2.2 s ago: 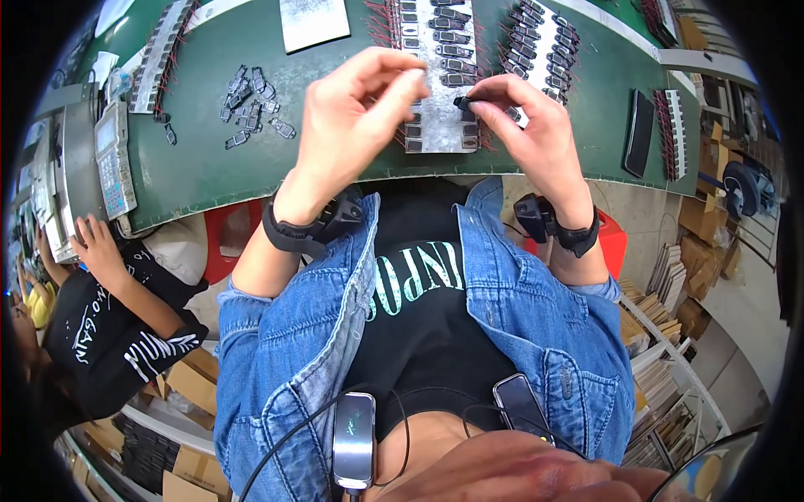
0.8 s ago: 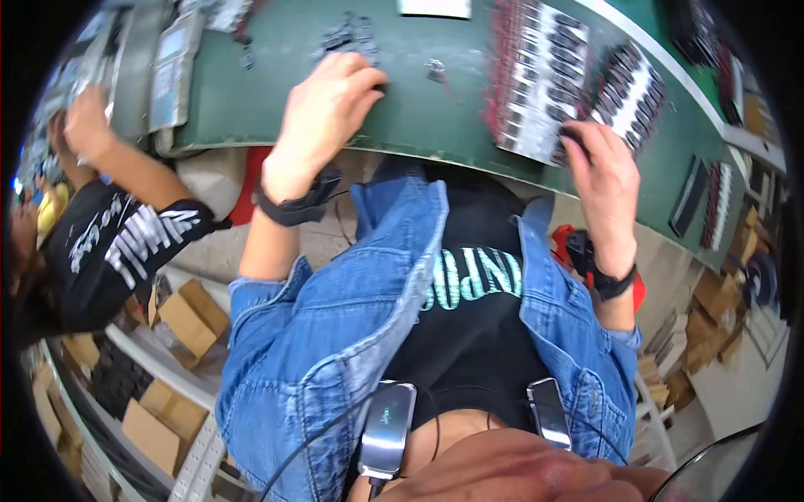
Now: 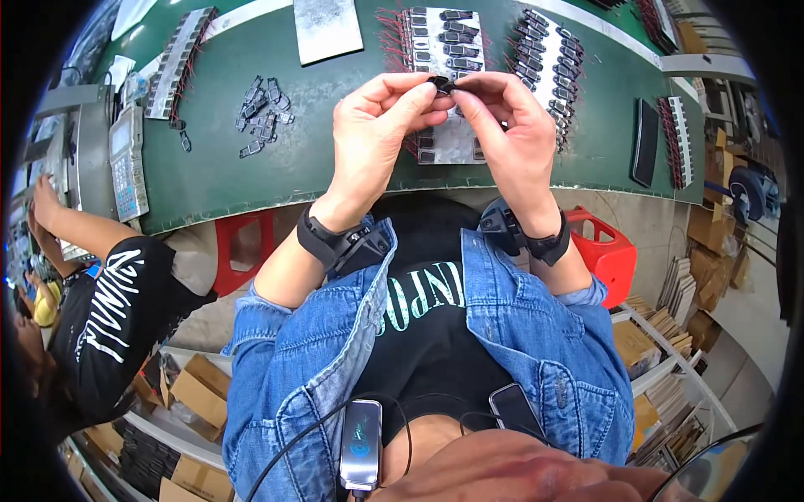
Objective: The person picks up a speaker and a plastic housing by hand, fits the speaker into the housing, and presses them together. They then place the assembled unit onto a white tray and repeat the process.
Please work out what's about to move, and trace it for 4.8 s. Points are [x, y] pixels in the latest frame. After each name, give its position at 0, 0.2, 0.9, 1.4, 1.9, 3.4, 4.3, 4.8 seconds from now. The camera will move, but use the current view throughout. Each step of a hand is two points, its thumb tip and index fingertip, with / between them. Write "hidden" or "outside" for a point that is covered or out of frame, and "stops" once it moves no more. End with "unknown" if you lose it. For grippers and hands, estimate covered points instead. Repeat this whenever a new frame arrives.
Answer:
black plastic housing: [438, 85] [438, 88] [450, 110] [461, 126] hidden [467, 117] stops
black plastic housing: hidden hidden hidden hidden hidden [287, 118] [441, 110] [454, 124]
small speaker with red wires: [448, 88] [443, 89] [453, 110] hidden hidden hidden hidden hidden
small speaker with red wires: hidden hidden hidden hidden [474, 143] [500, 110] [447, 110] [456, 124]
left hand: [425, 88]/[431, 76] [425, 91]/[433, 81] [437, 112]/[444, 101] [445, 138]/[449, 127] [446, 137]/[458, 119] [288, 123]/[281, 118] [443, 118]/[448, 65] [453, 131]/[459, 78]
right hand: [459, 101]/[458, 82] [459, 99]/[457, 81] [459, 111]/[455, 88] [479, 126]/[473, 115] [493, 148]/[486, 135] [512, 113]/[504, 101] [465, 109]/[461, 89] [469, 121]/[468, 97]

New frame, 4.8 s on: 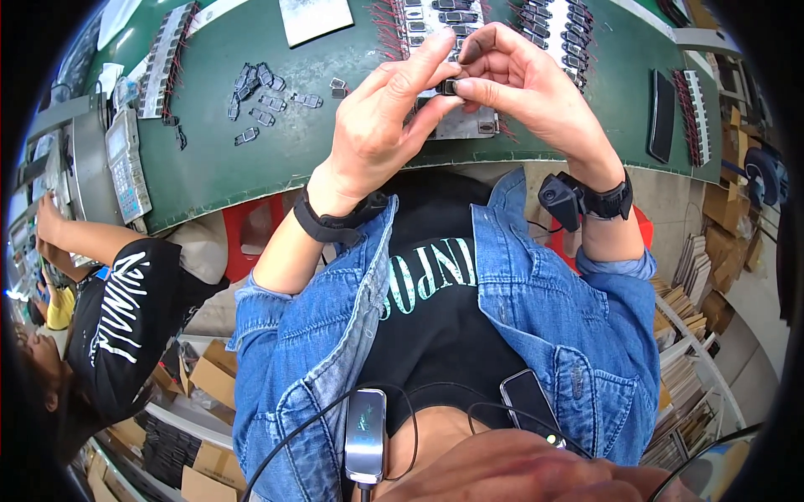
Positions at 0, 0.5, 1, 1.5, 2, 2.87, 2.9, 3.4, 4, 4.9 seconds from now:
black plastic housing: [446, 87] [442, 80] [457, 100] [466, 98] [472, 101] stops
black plastic housing: hidden hidden hidden hidden hidden [435, 55] [439, 57] [447, 72] [490, 109] hidden
small speaker with red wires: [486, 128] [486, 128] [486, 128] [486, 128] [481, 125] [445, 61] [448, 61] [451, 71] hidden hidden
left hand: [447, 96]/[443, 36] [432, 100]/[426, 82] [430, 110]/[415, 98] [442, 111]/[445, 97] [350, 94]/[351, 85] [419, 58]/[428, 44] [422, 61]/[431, 46] [432, 76]/[441, 62] [426, 77]/[432, 57] [336, 88]/[338, 73]
right hand: [462, 83]/[459, 59] [457, 86]/[447, 61] [471, 107]/[463, 87] [485, 102]/[477, 84] [502, 133]/[493, 115] [458, 83]/[457, 58] [458, 81]/[458, 57] [467, 79]/[463, 59] [493, 113]/[489, 94] [446, 139]/[437, 119]

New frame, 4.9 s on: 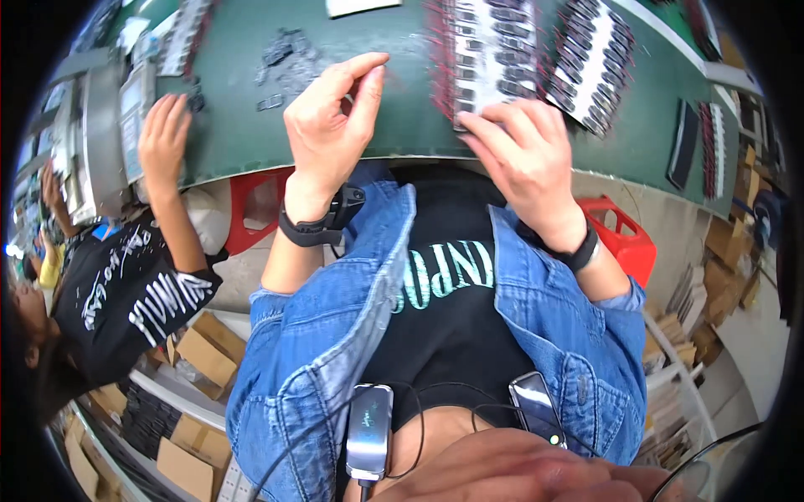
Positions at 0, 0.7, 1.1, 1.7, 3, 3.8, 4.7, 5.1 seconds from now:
black plastic housing: hidden [276, 95] [314, 77] [451, 59] [494, 100] [452, 66] [474, 121] [473, 123]
small speaker with red wires: [462, 123] [451, 122] [506, 104] [550, 72] [498, 100] hidden hidden hidden
left hand: [376, 70]/[381, 56] [289, 89]/[283, 81] [312, 99]/[310, 91] [428, 67]/[445, 42] [483, 104]/[487, 88] [428, 65]/[429, 56] [465, 125]/[467, 114] [463, 124]/[464, 116]
right hand: [480, 140]/[475, 120] [472, 134]/[459, 117] [510, 114]/[505, 87] [563, 75]/[542, 54] [507, 100]/[503, 75] [531, 141]/[529, 126] [520, 127]/[518, 114] [541, 78]/[532, 58]

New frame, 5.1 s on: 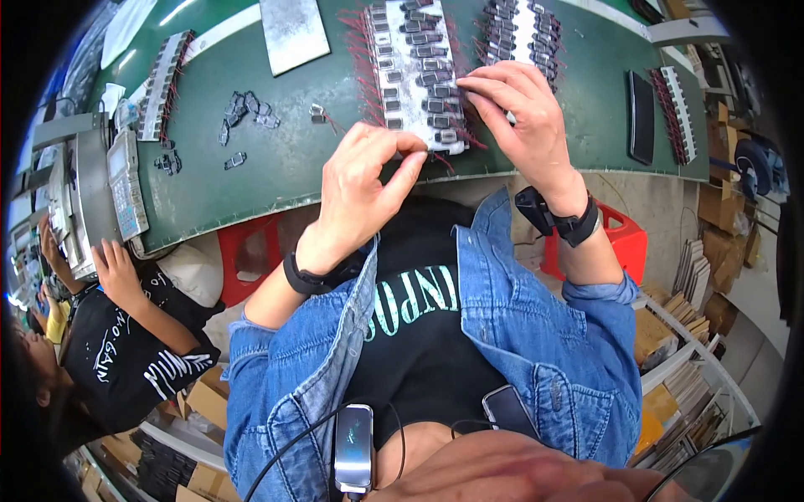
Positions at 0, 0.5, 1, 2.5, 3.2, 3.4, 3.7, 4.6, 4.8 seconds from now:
black plastic housing: [235, 161] [235, 161] [235, 161] [235, 161] [235, 161] [235, 161] [235, 161] [235, 161] [251, 147]
small speaker with red wires: [394, 124] [394, 124] [394, 124] [394, 124] [394, 124] [394, 124] [394, 124] [437, 129] [468, 110]
left hand: [416, 157]/[416, 149] [415, 166]/[415, 156] [416, 168]/[416, 158] [408, 161]/[406, 154] [408, 137]/[390, 142] [404, 130]/[387, 140] [398, 127]/[387, 136] [430, 171]/[431, 166] [287, 148]/[279, 142]
right hand: [484, 95]/[471, 77] [478, 32]/[439, 16] [476, 55]/[437, 41] [473, 129]/[458, 115] [443, 140]/[436, 126] [442, 139]/[434, 127] [446, 139]/[438, 127] [455, 121]/[433, 114] [485, 99]/[464, 82]

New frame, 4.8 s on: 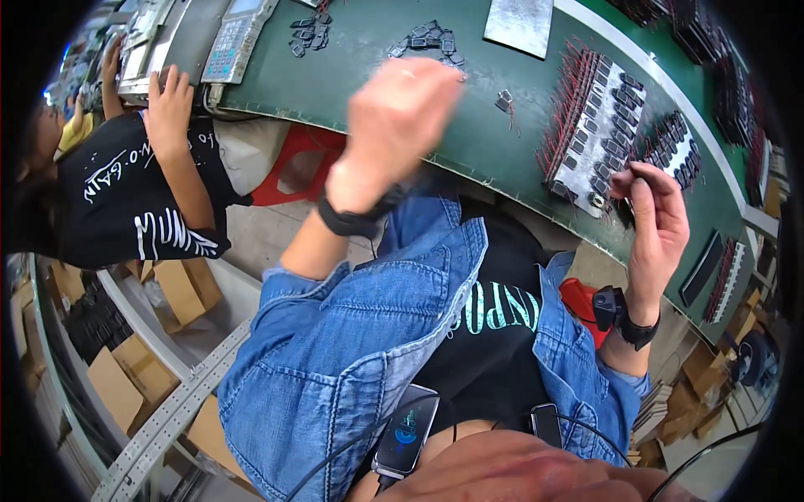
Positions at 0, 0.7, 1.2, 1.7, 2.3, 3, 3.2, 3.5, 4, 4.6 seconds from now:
black plastic housing: [426, 79] [553, 92] [586, 125] [603, 158] [591, 157] [582, 149] [585, 148] [540, 95] [539, 107] [569, 181]
small speaker with red wires: [628, 183] [637, 157] [626, 178] [606, 160] [593, 160] [584, 150] hidden hidden hidden hidden
small speaker with red wires: [570, 163] [570, 163] [570, 163] [570, 163] [570, 163] [570, 163] [570, 163] [570, 163] [567, 151] [637, 176]
left hand: [459, 100]/[458, 90] [542, 103]/[545, 88] [575, 122]/[588, 121] [589, 161]/[606, 141] [580, 163]/[601, 142] [571, 150]/[603, 107] [571, 144]/[590, 117] [524, 96]/[527, 85] [525, 104]/[526, 97] [534, 132]/[538, 124]
right hand: [637, 182]/[627, 157] [645, 169]/[631, 139] [634, 180]/[623, 151] [616, 169]/[617, 144] [610, 170]/[607, 152] [588, 153]/[589, 127] [585, 152]/[592, 122] [589, 156]/[594, 141] [581, 159]/[585, 148] [644, 183]/[643, 165]

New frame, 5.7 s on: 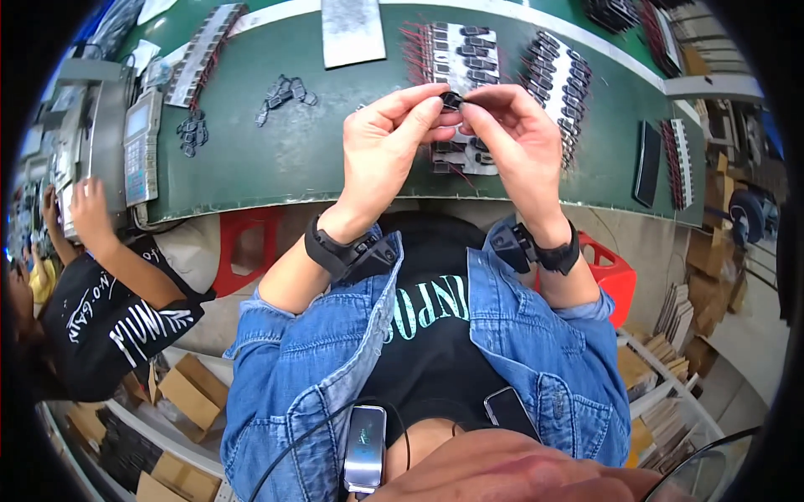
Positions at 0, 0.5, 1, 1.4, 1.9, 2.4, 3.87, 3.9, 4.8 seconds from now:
black plastic housing: [450, 99] [457, 118] [462, 122] [459, 121] [445, 112] [431, 125] [453, 128] [453, 128] hidden
small speaker with red wires: [460, 102] [461, 120] [464, 127] [461, 125] [445, 112] hidden hidden hidden hidden
small speaker with red wires: hidden hidden hidden hidden hidden hidden [528, 106] [529, 101] [466, 132]
left hand: [432, 100]/[443, 83] [443, 121]/[453, 107] [446, 126]/[456, 111] unknown
right hand: [469, 110]/[467, 93] [474, 121]/[473, 107] [474, 134]/[472, 117] [479, 126]/[477, 113] [457, 117]/[460, 110] [442, 112]/[438, 102] [536, 100]/[524, 88] [535, 101]/[523, 88] [474, 133]/[467, 120]

